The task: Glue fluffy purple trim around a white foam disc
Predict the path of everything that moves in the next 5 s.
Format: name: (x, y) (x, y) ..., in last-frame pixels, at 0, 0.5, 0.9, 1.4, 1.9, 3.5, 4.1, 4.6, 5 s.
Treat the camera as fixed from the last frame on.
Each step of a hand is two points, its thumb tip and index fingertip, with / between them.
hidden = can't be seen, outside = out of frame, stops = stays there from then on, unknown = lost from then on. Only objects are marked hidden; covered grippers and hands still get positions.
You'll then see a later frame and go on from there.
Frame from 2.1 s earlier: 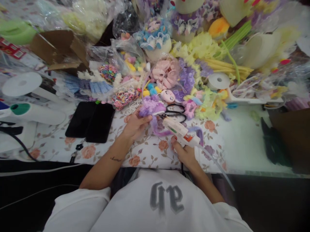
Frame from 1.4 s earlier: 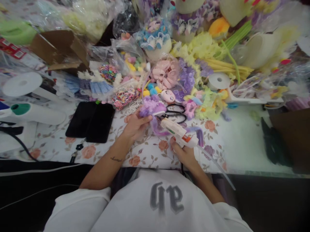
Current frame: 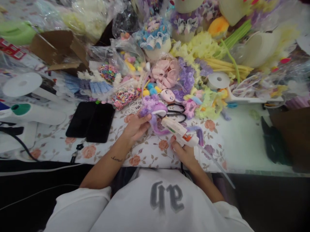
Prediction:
white hot glue gun: (179, 131) (182, 130) (189, 130) (264, 125) (261, 125) stops
left hand: (154, 115)/(149, 106) (153, 115)/(149, 107) (150, 110)/(145, 101) (151, 111)/(143, 99) (152, 115)/(144, 103) (156, 119)/(146, 106) stops
right hand: (172, 140)/(172, 147) (173, 138)/(174, 145) (180, 136)/(179, 139) (251, 126)/(249, 130) (242, 139)/(239, 144) (156, 120)/(157, 118) (160, 119)/(161, 120) stops

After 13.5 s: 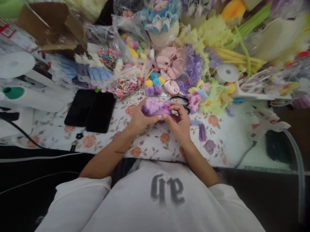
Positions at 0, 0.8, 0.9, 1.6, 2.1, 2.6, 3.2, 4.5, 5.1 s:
foam disc with fluffy purple trim: (156, 108) (158, 108) (157, 108) (159, 108) (162, 108) stops
right hand: (164, 114)/(169, 112) (164, 116)/(169, 113) (165, 115)/(168, 112) (168, 113)/(171, 111) (164, 115)/(173, 109) (165, 118)/(173, 110) (162, 116)/(173, 107) stops

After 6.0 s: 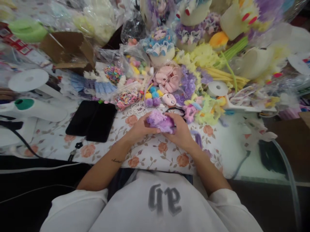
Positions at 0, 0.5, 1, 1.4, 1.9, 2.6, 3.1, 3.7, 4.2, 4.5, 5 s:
foam disc with fluffy purple trim: (160, 121) (162, 125) (163, 126) (163, 126) (163, 125) (165, 123) (170, 119) (173, 118) stops
left hand: (161, 131)/(159, 115) (163, 134)/(165, 117) (164, 135)/(163, 118) (163, 139)/(165, 117) (163, 134)/(165, 116) (153, 120)/(155, 110) (167, 133)/(174, 124) (166, 134)/(174, 126) (162, 130)/(169, 123) (172, 135)/(180, 122) (165, 126)/(167, 114)
right hand: (162, 131)/(164, 114) (164, 131)/(164, 119) (164, 131)/(164, 118) (165, 130)/(165, 120) (165, 130)/(165, 119) (167, 128)/(169, 118) (168, 126)/(172, 116) (170, 124)/(175, 115) (173, 123)/(177, 114) (173, 123)/(177, 114) (173, 123)/(179, 114)

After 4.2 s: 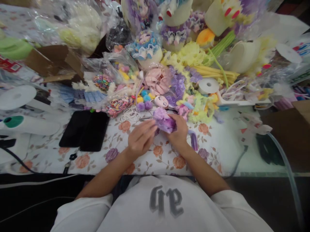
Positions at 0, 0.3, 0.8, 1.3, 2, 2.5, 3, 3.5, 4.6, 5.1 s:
left hand: (153, 134)/(159, 126) (165, 138)/(170, 124) (157, 130)/(158, 117) (164, 133)/(159, 117) (161, 123)/(158, 113) (161, 124)/(160, 120) (161, 126)/(155, 121) (159, 124)/(155, 120) (156, 121)/(154, 120) (163, 134)/(166, 125)

